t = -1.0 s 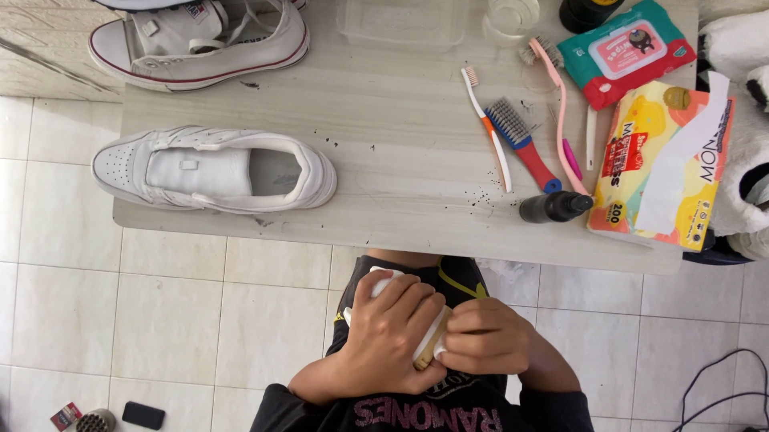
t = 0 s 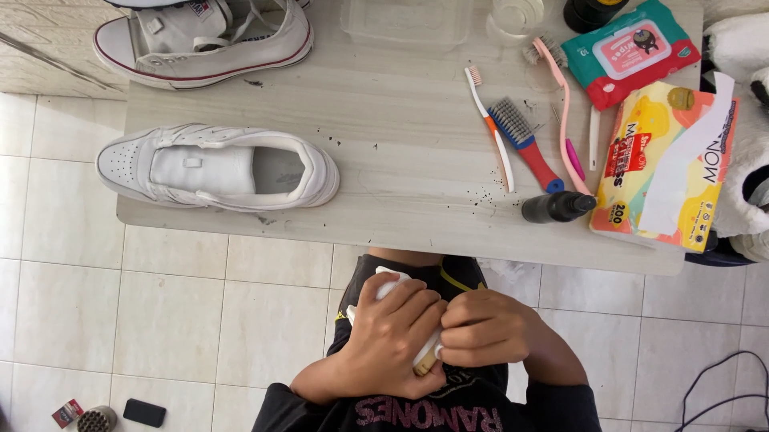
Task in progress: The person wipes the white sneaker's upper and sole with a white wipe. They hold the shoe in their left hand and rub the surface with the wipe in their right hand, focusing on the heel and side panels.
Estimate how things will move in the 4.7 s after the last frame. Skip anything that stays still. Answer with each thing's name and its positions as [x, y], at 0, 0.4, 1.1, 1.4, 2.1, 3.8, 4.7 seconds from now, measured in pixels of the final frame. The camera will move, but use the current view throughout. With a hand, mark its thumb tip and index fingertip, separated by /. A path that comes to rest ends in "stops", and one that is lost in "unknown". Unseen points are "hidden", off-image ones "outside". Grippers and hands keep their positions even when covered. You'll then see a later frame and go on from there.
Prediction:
white wipe: [439, 350] [443, 348] [447, 334] [442, 353] [435, 365] [445, 359] [448, 338]
right hand: [439, 348]/[444, 352] [442, 348]/[445, 349] [447, 336]/[447, 338] [447, 354]/[445, 358] [435, 370]/[446, 371] [439, 338]/[442, 351] [445, 341]/[453, 345]

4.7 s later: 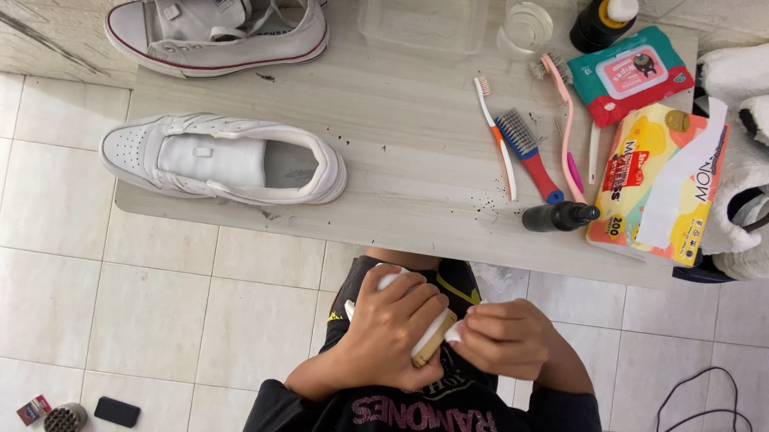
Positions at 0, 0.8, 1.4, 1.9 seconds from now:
white wipe: [454, 334] [433, 366] [457, 324] [442, 297]
left hand: [443, 349]/[444, 309] [453, 357]/[444, 310] [429, 349]/[441, 304] [411, 338]/[435, 304]
right hand: [451, 336]/[459, 340] [445, 371]/[434, 368] [463, 326]/[459, 323] [456, 282]/[448, 283]

